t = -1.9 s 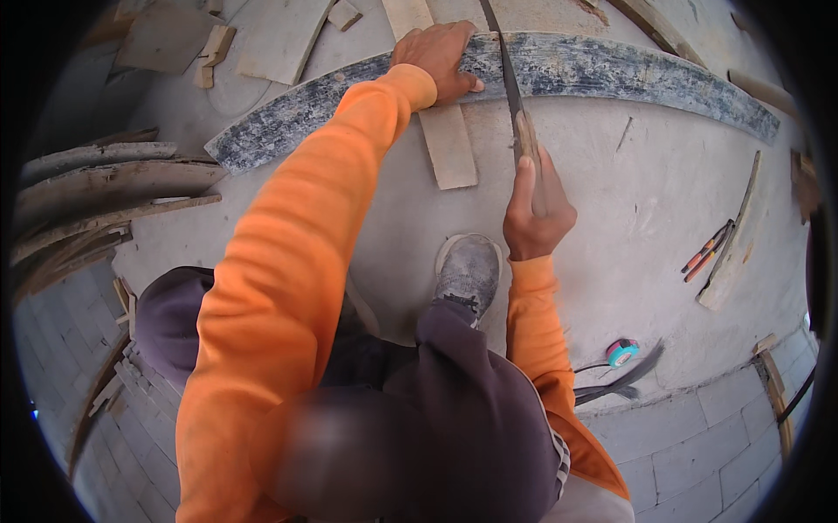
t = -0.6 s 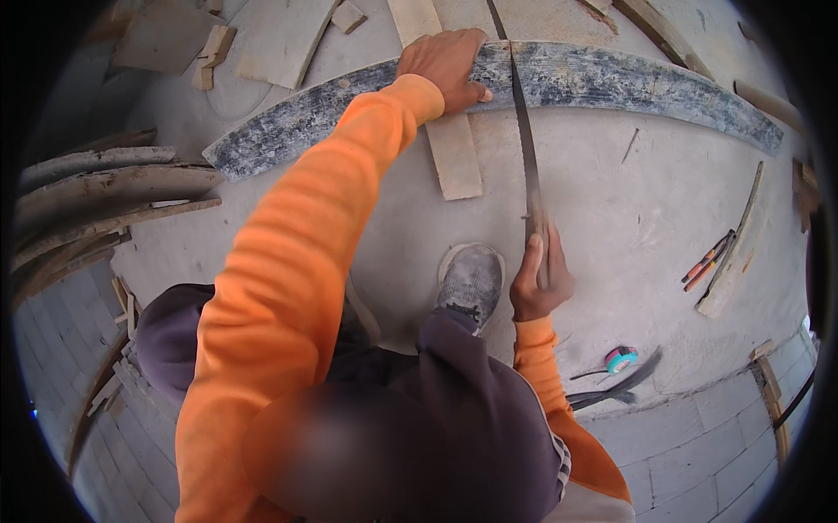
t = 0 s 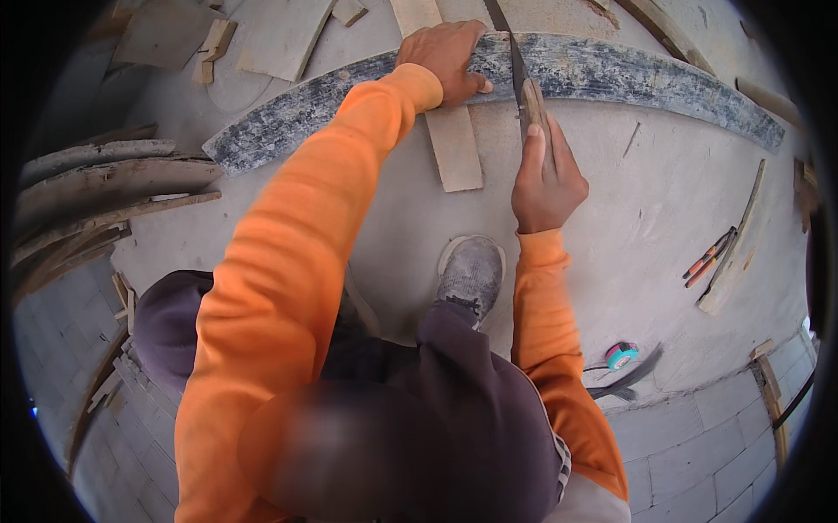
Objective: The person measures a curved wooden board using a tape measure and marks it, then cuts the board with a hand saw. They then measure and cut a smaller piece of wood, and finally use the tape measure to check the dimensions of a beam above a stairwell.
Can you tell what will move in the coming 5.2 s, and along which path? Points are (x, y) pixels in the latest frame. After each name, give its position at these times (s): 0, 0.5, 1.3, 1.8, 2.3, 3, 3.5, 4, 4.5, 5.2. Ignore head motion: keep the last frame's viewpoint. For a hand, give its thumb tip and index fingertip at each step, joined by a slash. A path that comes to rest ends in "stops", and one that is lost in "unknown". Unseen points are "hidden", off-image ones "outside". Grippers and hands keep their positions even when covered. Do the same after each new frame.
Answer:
hand saw with wooden handle: (522, 85) (524, 87) (524, 211) (527, 204) (525, 182) (520, 115) (520, 128) (518, 153) (518, 166) (527, 215)
right hand: (534, 153)/(546, 134) (533, 136)/(546, 117) (531, 302)/(540, 281) (534, 294)/(544, 273) (533, 276)/(542, 253) (530, 183)/(540, 166) (526, 193)/(539, 175) (527, 219)/(535, 201) (525, 240)/(538, 219) (532, 303)/(541, 281)

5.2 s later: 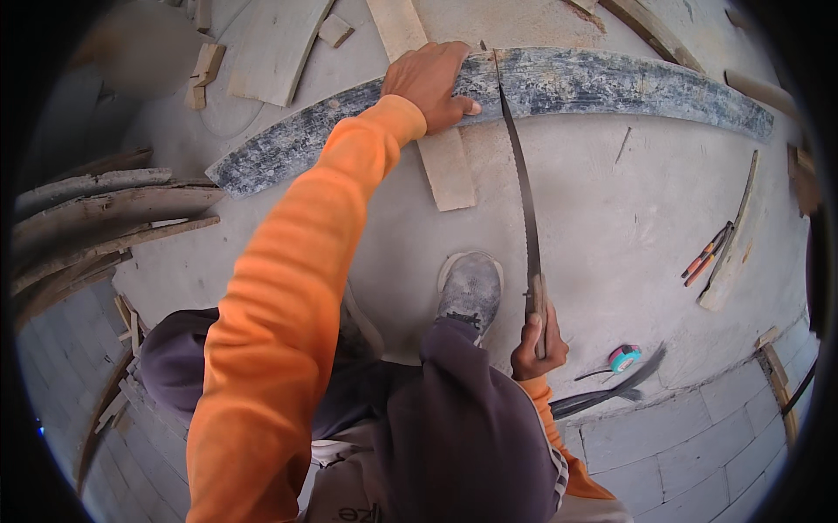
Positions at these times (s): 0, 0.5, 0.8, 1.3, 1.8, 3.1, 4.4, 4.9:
long mottled blue-grey board: (547, 80) (550, 79) (558, 83) (559, 85) (560, 82) (668, 99) (694, 164) (675, 140)
short mottled blue-grey offcut: hidden hidden hidden hidden hidden (335, 95) (320, 85) (320, 85)
hand saw with wooden handle: (530, 229) (530, 225) (518, 200) (526, 216) (526, 223) (641, 307) (621, 290) (621, 290)
left hand: (474, 103)/(464, 55) (473, 103)/(463, 54) (475, 104)/(463, 57) (476, 105)/(465, 55) (473, 104)/(460, 56) (500, 75)/(484, 31) (575, 138)/(552, 144) (558, 118)/(537, 124)
right hand: (537, 315)/(545, 293) (536, 304)/(543, 282) (528, 292)/(541, 274) (538, 306)/(546, 284) (536, 313)/(545, 295) (579, 323)/(611, 323) (527, 223)/(526, 219) (522, 244)/(530, 234)

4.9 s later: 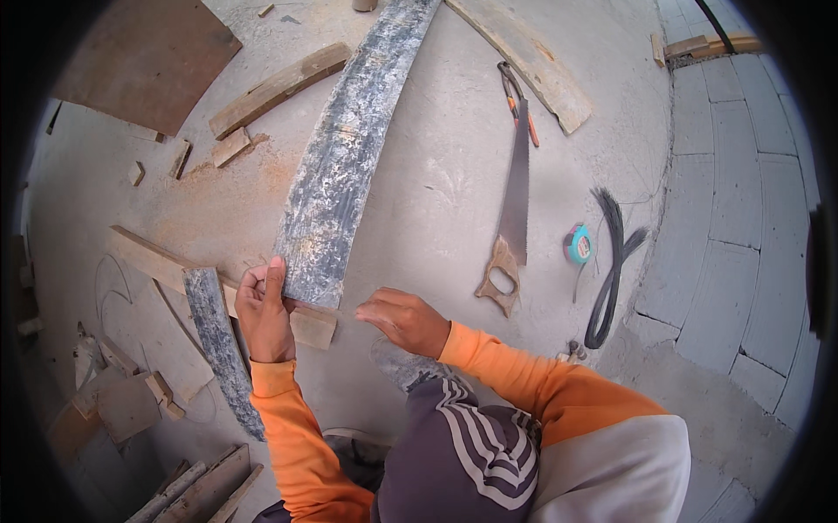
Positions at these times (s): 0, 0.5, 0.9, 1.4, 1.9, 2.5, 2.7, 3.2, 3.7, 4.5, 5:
long mottled blue-grey board: (346, 137) (363, 137) (357, 135) (350, 147) (339, 152) (343, 154) (348, 156) (354, 157) (304, 179) (293, 184) (237, 227)
orange-handled pincers: (517, 102) (517, 102) (519, 84) (570, 41) (510, 228) (433, 328) (446, 402) (468, 380) (430, 254) (313, 308) (313, 308)
left hand: (277, 258)/(282, 268) (295, 252)/(303, 256) (292, 243)/(302, 253) (304, 240)/(321, 258) (310, 244)/(339, 255) (323, 244)/(351, 257) (332, 252)/(355, 248) (327, 250)/(352, 251) (268, 276)/(288, 274) (265, 281)/(274, 290) (221, 351)/(209, 356)
right hand: (367, 322)/(362, 312) (533, 121)/(532, 124) (513, 94)/(531, 95) (588, 38)/(583, 39) (505, 237)/(504, 205) (444, 331)/(444, 318) (445, 358)/(446, 341) (455, 330)/(454, 321) (433, 275)/(450, 254) (302, 335)/(306, 345) (326, 329)/(334, 328)

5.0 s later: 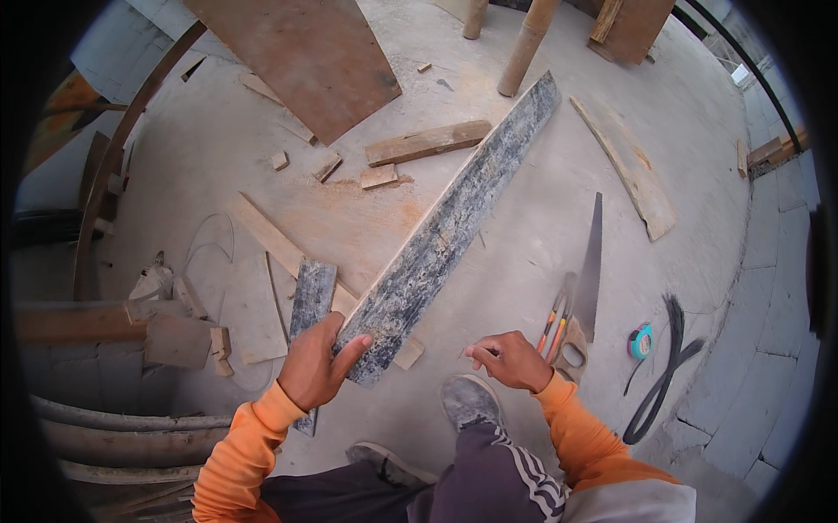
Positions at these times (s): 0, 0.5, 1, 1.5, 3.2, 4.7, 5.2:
long mottled blue-grey board: (456, 220) (406, 260) (401, 273) (402, 274) hidden outside outside
left hand: (369, 339)/(343, 340) (268, 451)/(251, 452) (278, 456)/(263, 459) (286, 460)/(269, 459) (228, 422)/(212, 409) unknown
right hand: (471, 355)/(474, 357) (465, 233)/(462, 220) (427, 255)/(423, 252) (444, 241)/(444, 238) (410, 223)/(401, 209) unknown

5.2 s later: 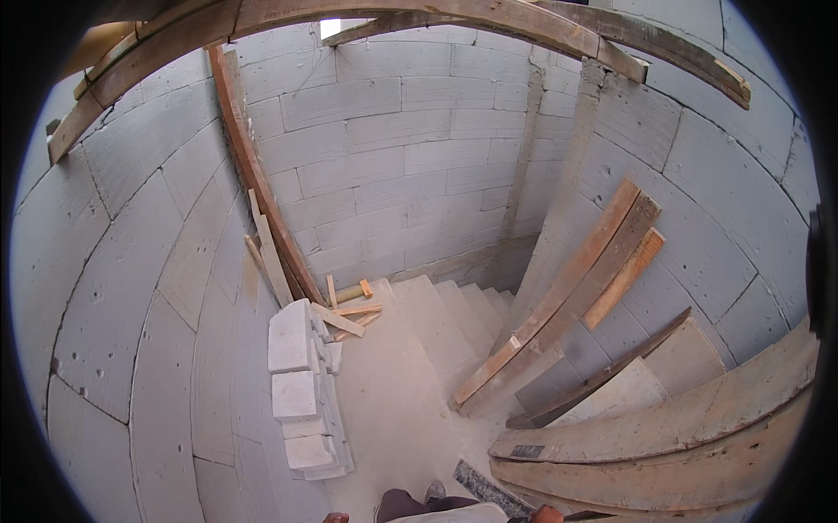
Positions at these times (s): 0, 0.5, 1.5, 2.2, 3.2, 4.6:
long mottled blue-grey board: (492, 489) (453, 401) (396, 347) (393, 359) (442, 416) (484, 440)
left hand: (348, 515)/(345, 515) (367, 421)/(361, 427) (419, 373)/(433, 381) (393, 355)/(403, 361) (387, 373)/(389, 386) (310, 422)/(310, 429)
right hand: (526, 517)/(538, 512) (511, 466)/(521, 463) (432, 380)/(441, 389) (548, 427)/(597, 440) (484, 430)/(490, 438) (513, 436)/(530, 442)

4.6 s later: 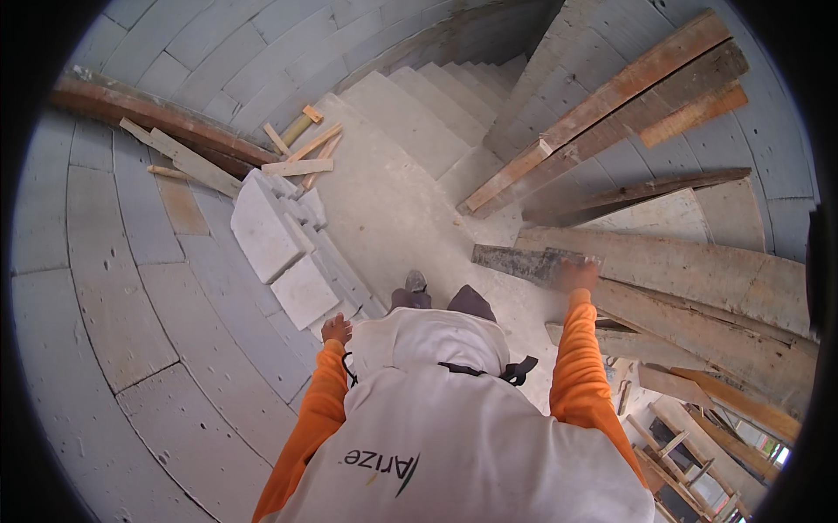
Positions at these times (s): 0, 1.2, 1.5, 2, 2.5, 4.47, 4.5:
long mottled blue-grey board: (530, 265) (520, 247) (517, 244) (519, 242) (532, 254) (635, 439) (634, 438)
left hand: (338, 311)/(341, 316) (139, 224)/(127, 219) unknown
right hand: (562, 259)/(579, 263) (540, 223)/(548, 219) (536, 228)/(545, 225) (531, 226)/(544, 221) (530, 243)/(537, 241) (571, 509)/(570, 510) (570, 509)/(568, 510)

